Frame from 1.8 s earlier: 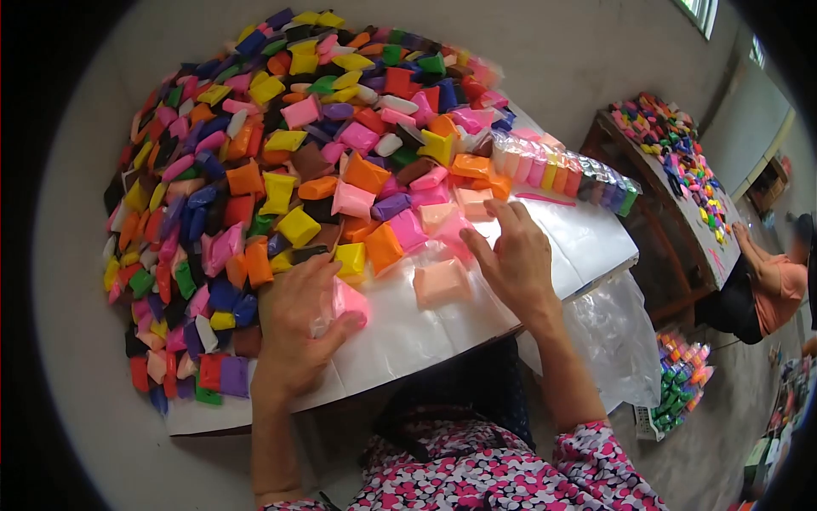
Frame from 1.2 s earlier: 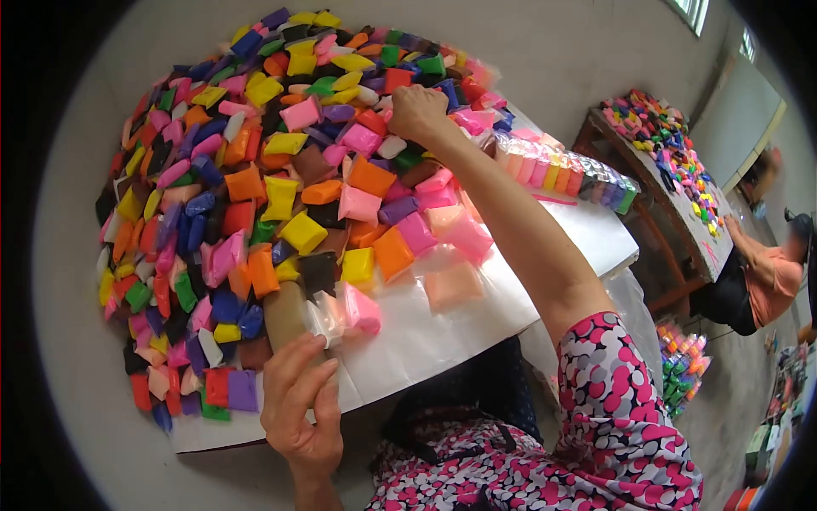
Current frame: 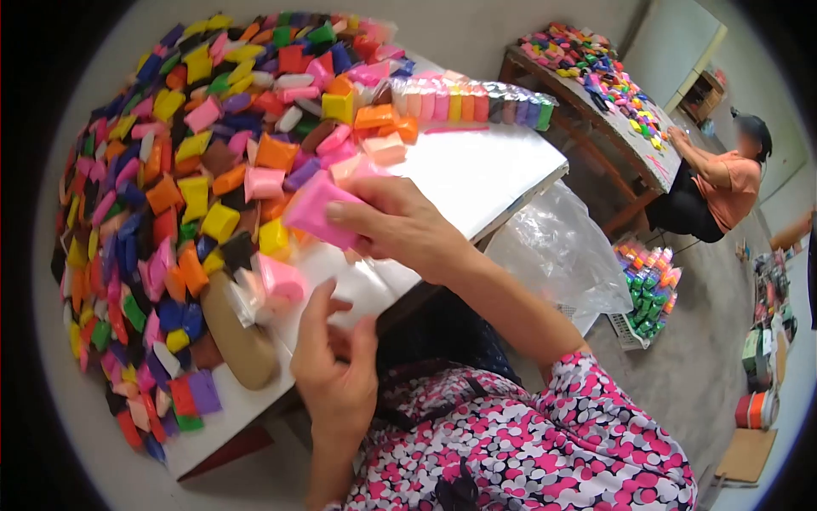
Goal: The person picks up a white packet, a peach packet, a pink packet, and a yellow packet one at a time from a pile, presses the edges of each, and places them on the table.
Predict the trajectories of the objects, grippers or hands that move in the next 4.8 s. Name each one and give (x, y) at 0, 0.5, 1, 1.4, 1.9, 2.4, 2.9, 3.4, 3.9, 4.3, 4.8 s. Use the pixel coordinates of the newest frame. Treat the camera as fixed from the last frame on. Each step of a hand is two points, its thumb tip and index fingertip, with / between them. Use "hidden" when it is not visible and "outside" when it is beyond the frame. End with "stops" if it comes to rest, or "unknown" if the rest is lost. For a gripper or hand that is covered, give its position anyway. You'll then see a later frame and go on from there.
bright pink packet: (322, 211) (365, 279) (353, 288) (354, 292) (370, 299) (373, 308) (370, 300) (365, 297) (323, 278) (292, 268) (309, 248)
left hand: (364, 322)/(332, 282) (375, 303)/(361, 291) (365, 308)/(361, 306) (362, 312)/(360, 310) (358, 328)/(356, 321) (355, 332)/(354, 323) (350, 325)/(348, 319) (347, 319)/(348, 314) (317, 309)/(312, 298) (256, 299)/(229, 247) (274, 289)/(260, 231)
right hand: (324, 211)/(328, 224) (367, 274)/(381, 244) (380, 278)/(379, 263) (389, 290)/(394, 280) (407, 301)/(410, 291) (407, 283)/(400, 276) (404, 263)/(408, 263) (387, 315)/(398, 315) (336, 276)/(315, 248) (307, 280)/(288, 241) (310, 278)/(313, 227)

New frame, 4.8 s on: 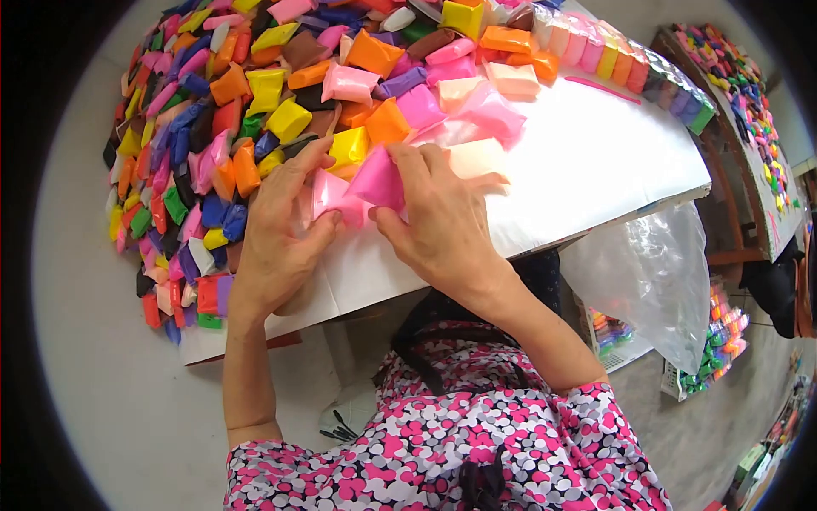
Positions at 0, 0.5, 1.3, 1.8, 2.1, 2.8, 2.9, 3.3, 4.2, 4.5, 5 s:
bright pink packet: (378, 180) (366, 185) (379, 195) (361, 179) (365, 177) (366, 188) (365, 186) (356, 191) (355, 197) stops
light pink packet: (334, 197) (337, 199) (335, 199) (327, 203) (326, 203) (329, 200) (328, 200) (325, 195) (329, 199) (318, 201) (318, 198)
left hand: (329, 214)/(325, 141) (322, 218)/(327, 139) (328, 222)/(324, 141) (324, 219)/(314, 139) (323, 220)/(313, 138) (325, 223)/(329, 144) (323, 222)/(328, 145) (322, 223)/(324, 146) (324, 226)/(325, 151) (309, 231)/(293, 148) (314, 244)/(290, 159)
right hand: (377, 211)/(396, 151) (394, 210)/(404, 165) (384, 227)/(410, 203) (365, 211)/(396, 186) (366, 207)/(402, 193) (384, 213)/(400, 190) (383, 212)/(396, 190) (375, 226)/(382, 172) (377, 226)/(370, 164) stops

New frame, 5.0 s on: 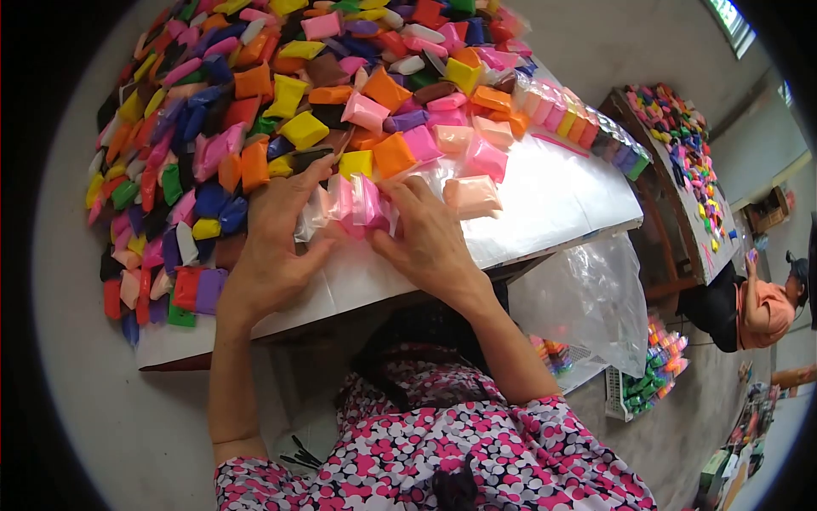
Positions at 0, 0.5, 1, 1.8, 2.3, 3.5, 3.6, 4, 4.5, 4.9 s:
left hand: (326, 242)/(328, 159) (337, 234)/(337, 157) (341, 230)/(340, 159) (249, 268)/(256, 229) (278, 295)/(282, 261) (405, 298)/(419, 284) (407, 301)/(422, 287) (403, 308)/(418, 292) (404, 302)/(421, 289) (430, 285)/(446, 261)
right hand: (378, 231)/(385, 185) (372, 227)/(380, 182) (372, 225)/(380, 182) outside outside outside outside outside outside (506, 279)/(530, 279)

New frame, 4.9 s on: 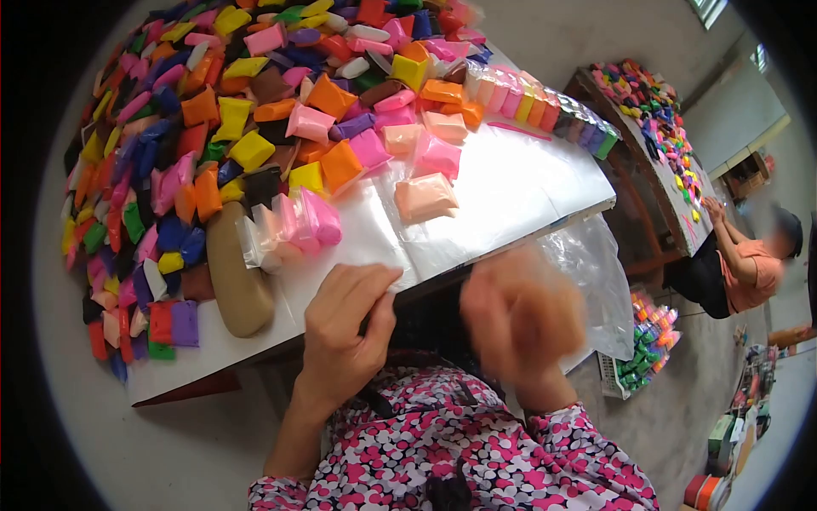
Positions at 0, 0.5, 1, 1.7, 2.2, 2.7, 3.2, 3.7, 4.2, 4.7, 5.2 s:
peach packet: (425, 198) (417, 194) (424, 207) (429, 195) (428, 187) (428, 187) (435, 176) hidden hidden hidden hidden
peach packet: (402, 139) (402, 139) (402, 139) (402, 139) (402, 139) (402, 139) (392, 130) (390, 122) (396, 132) (396, 141) (405, 139)
left hand: (384, 298)/(395, 272) (424, 230)/(423, 184) (412, 229)/(417, 189) (418, 224)/(417, 207) (423, 230)/(433, 201) (435, 243)/(442, 197) (447, 214)/(440, 170) (446, 209)/(433, 175) (433, 210)/(428, 184) (430, 212)/(426, 189) (431, 215)/(431, 192)
right hand: (451, 289)/(477, 287) (443, 214)/(438, 176) (443, 222)/(443, 188) (450, 208)/(456, 180) (449, 204)/(457, 176) (450, 158)/(450, 142) (400, 131)/(389, 106) (391, 136)/(395, 118) (392, 145)/(401, 124) (386, 148)/(399, 126) (398, 144)/(407, 126)

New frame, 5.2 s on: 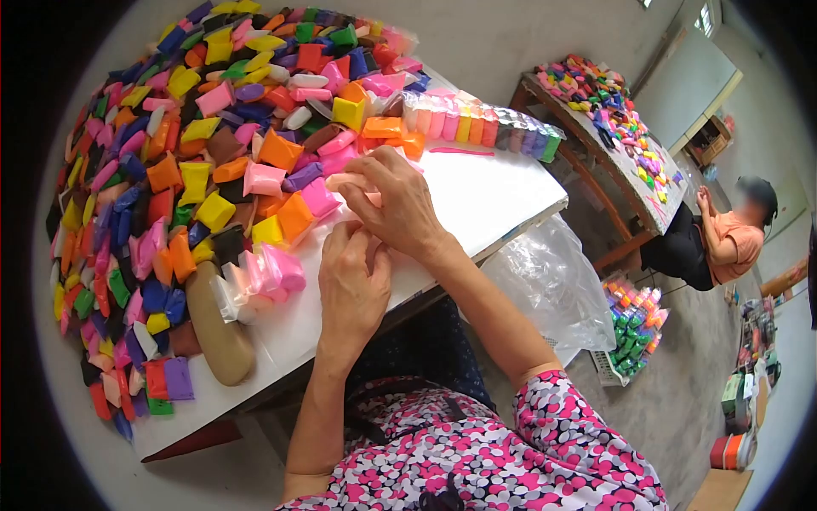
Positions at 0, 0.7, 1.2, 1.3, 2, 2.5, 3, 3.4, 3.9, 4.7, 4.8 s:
left hand: (381, 250)/(378, 229) (385, 250)/(381, 230) (384, 250)/(379, 227) (383, 250)/(380, 228) (384, 249)/(381, 228) (384, 251)/(381, 229) (384, 250)/(380, 229) (381, 265)/(377, 240) (383, 274)/(374, 248) stops

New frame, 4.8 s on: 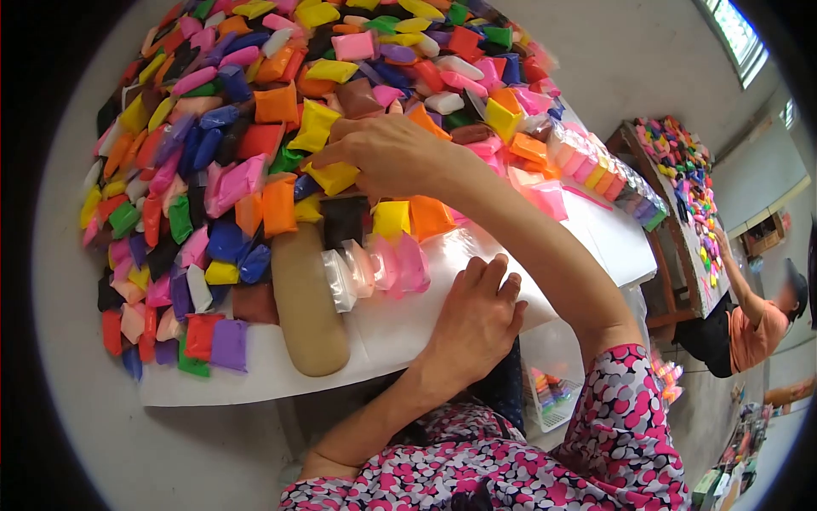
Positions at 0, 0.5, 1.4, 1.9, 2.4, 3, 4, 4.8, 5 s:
yellow packet: (332, 175) (422, 171) (523, 400) (510, 396) (506, 398) (501, 395) (496, 409) (530, 353) (510, 358)
left hand: (516, 306)/(517, 275) (508, 313)/(515, 269) (509, 371)/(511, 370) (506, 367)/(505, 373) (493, 374)/(498, 370) (492, 371)/(498, 372) (479, 398)/(479, 400) (482, 364)/(489, 366) (515, 380)/(512, 346)
right hand: (356, 180)/(326, 161) (461, 189)/(457, 169) (560, 390)/(540, 375) (546, 378)/(530, 371) (532, 367)/(527, 363) (536, 374)/(524, 368) (515, 392)/(514, 391) (534, 370)/(525, 351) (528, 371)/(517, 358)

